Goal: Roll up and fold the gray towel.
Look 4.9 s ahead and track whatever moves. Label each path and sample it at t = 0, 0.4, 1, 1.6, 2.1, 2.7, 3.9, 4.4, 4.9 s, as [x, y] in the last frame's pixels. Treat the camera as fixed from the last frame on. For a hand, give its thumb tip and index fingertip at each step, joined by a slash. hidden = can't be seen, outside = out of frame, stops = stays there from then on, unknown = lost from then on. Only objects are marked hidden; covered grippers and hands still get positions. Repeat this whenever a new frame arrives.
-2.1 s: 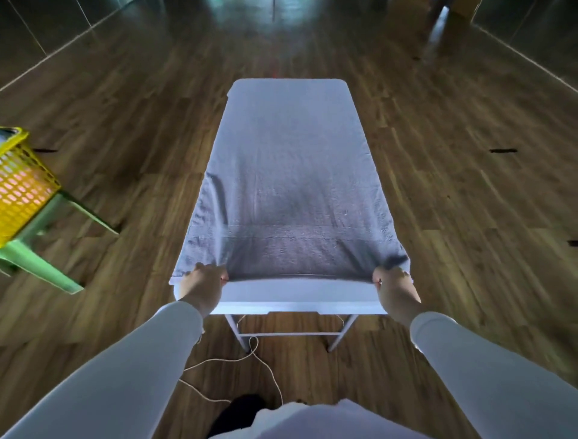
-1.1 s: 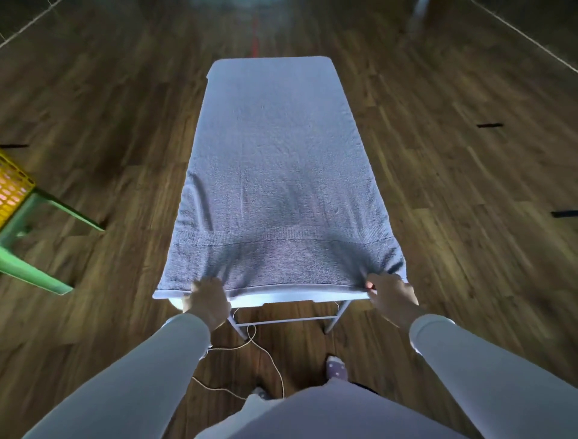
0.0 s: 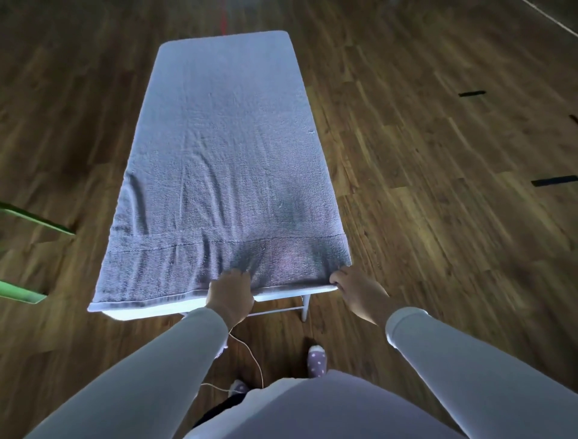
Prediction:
gray towel: [226, 163] [227, 163] [230, 160] [219, 161] [204, 167] [196, 167] [196, 166] [191, 167] [201, 164]
left hand: [247, 291]/[244, 279] [272, 289]/[269, 271] [277, 275]/[270, 276] [254, 289]/[245, 280] [129, 296]/[131, 296] [139, 302]/[153, 292] [74, 309]/[96, 300] [143, 303]/[151, 286] [131, 284]/[136, 276]
right hand: [342, 280]/[330, 280] [342, 277]/[337, 278] [347, 268]/[349, 263] [298, 289]/[283, 277] [282, 296]/[270, 274] [282, 298]/[269, 277] [235, 307]/[217, 283] [226, 295]/[220, 281] [232, 285]/[237, 280]

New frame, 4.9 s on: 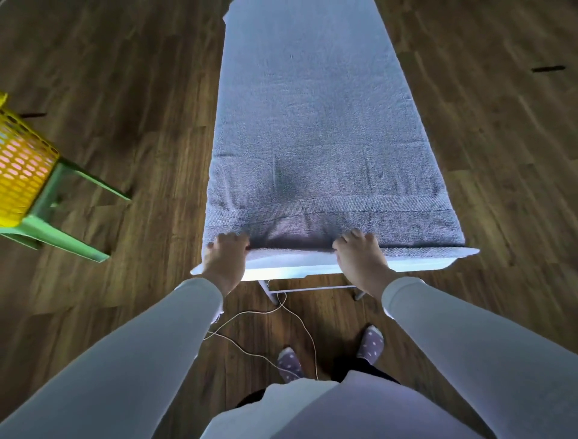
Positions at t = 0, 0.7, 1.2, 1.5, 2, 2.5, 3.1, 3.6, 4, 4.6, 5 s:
gray towel: [320, 127] [326, 123] [338, 117] [346, 116] [347, 117] [323, 119] [306, 123] [311, 120] [321, 110] stops
left hand: [241, 247]/[243, 240] [308, 253]/[308, 242] [312, 249]/[308, 240] [312, 249]/[310, 241] [314, 253]/[315, 221] [240, 256]/[241, 236] [189, 241]/[187, 240] [246, 253]/[255, 237] [238, 233]/[239, 224] [248, 232]/[248, 222] [249, 226]/[245, 229]
right hand: [341, 255]/[342, 251] [426, 259]/[414, 247] [473, 238]/[455, 232] [475, 238]/[465, 235] [454, 216]/[444, 210] [346, 264]/[323, 239] [339, 261]/[320, 239] [394, 255]/[391, 230] [418, 225]/[413, 210] [428, 236]/[418, 219] [424, 226]/[424, 230]

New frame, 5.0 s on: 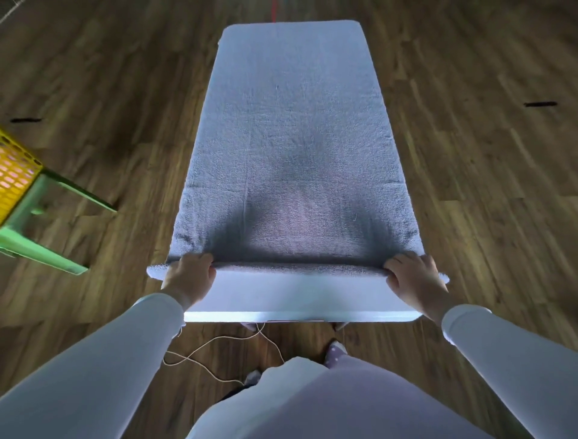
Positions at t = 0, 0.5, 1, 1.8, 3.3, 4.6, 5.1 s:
gray towel: [294, 149] [297, 143] [294, 136] stops
left hand: [210, 264]/[207, 267] [220, 272]/[219, 255] [212, 241]/[213, 236] [223, 252]/[222, 242] [235, 230]/[225, 232] [239, 232]/[228, 232] [236, 228]/[233, 221]
right hand: [391, 276]/[393, 278] [393, 271]/[390, 252] [389, 232]/[387, 231] [377, 251]/[375, 239] [368, 233]/[374, 236] [369, 230]/[376, 233] [374, 224]/[375, 221]

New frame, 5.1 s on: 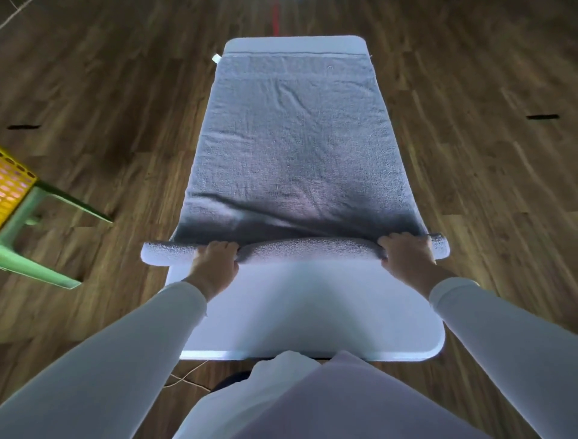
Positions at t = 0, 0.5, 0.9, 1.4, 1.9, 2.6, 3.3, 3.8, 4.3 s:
gray towel: [297, 165] [297, 165] [295, 171] [298, 181] [297, 177] [299, 193] [297, 195] [298, 210] [300, 224]
left hand: [236, 258]/[233, 248] [234, 257]/[233, 240] [231, 237]/[229, 229] [241, 244]/[232, 239] [241, 241]/[234, 238] [246, 240]/[235, 239] [246, 230]/[239, 216] [239, 236]/[234, 222] [244, 238]/[238, 225]
right hand: [383, 255]/[384, 251] [380, 257]/[380, 236] [379, 232]/[380, 227] [379, 245]/[385, 248] [372, 252]/[379, 251] [371, 241]/[377, 241] [372, 225]/[376, 216] [370, 230]/[371, 220] [376, 240]/[384, 231]

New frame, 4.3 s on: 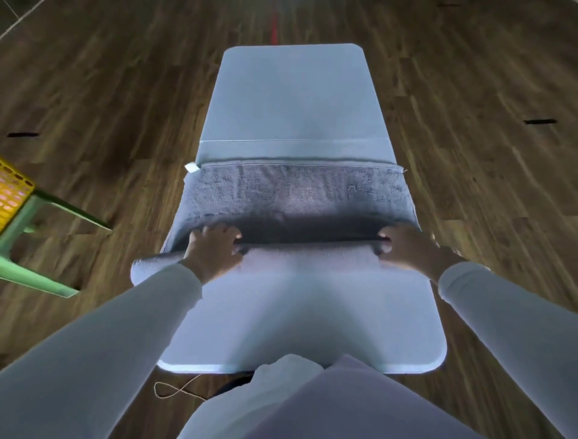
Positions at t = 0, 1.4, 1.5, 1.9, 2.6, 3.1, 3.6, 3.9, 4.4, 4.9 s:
gray towel: [298, 234] [296, 231] [297, 234] [296, 241] [294, 210] [294, 208] [298, 278] [304, 319] [309, 323] [299, 309]
left hand: [242, 249]/[236, 235] [243, 258]/[238, 226] [240, 251]/[238, 233] [229, 238]/[232, 223] [233, 222]/[223, 206] [230, 222]/[230, 204] [233, 265]/[244, 248] [260, 303]/[275, 278] [240, 299]/[233, 250] [248, 319]/[229, 280]
right hand: [375, 250]/[383, 240] [369, 260]/[376, 232] [378, 256]/[377, 238] [391, 232]/[390, 220] [368, 226]/[374, 202] [366, 216]/[362, 198] [365, 261]/[350, 244] [350, 293]/[330, 275] [337, 278]/[337, 236] [284, 278]/[256, 250]

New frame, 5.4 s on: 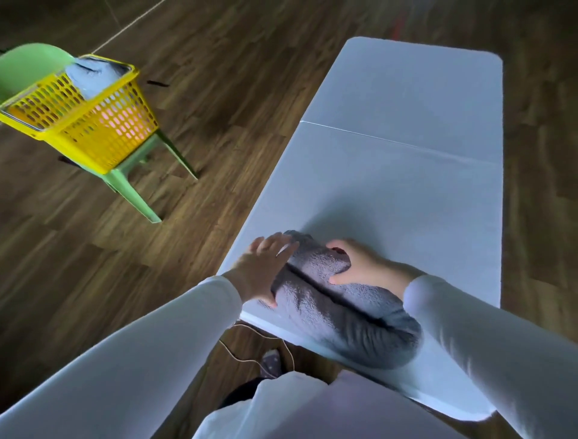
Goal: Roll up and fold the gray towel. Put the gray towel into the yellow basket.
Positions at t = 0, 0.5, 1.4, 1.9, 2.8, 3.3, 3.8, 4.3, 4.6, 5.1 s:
gray towel: [343, 303] [354, 283] [204, 258] outside outside [39, 79] [75, 109] [101, 133] [109, 131] [110, 132]
left hand: [279, 307]/[295, 238] [324, 301]/[312, 255] [159, 290]/[155, 250] outside outside [16, 83]/[26, 66] [59, 107]/[71, 98] [93, 127]/[101, 124] [97, 121]/[105, 121] [97, 125]/[106, 119]
right hand: [332, 282]/[328, 247] [393, 335]/[388, 254] [262, 266]/[250, 229] [40, 274]/[18, 239] outside [48, 92]/[62, 68] [74, 121]/[95, 108] [103, 139]/[117, 131] [116, 137]/[126, 129] [120, 141]/[130, 130]

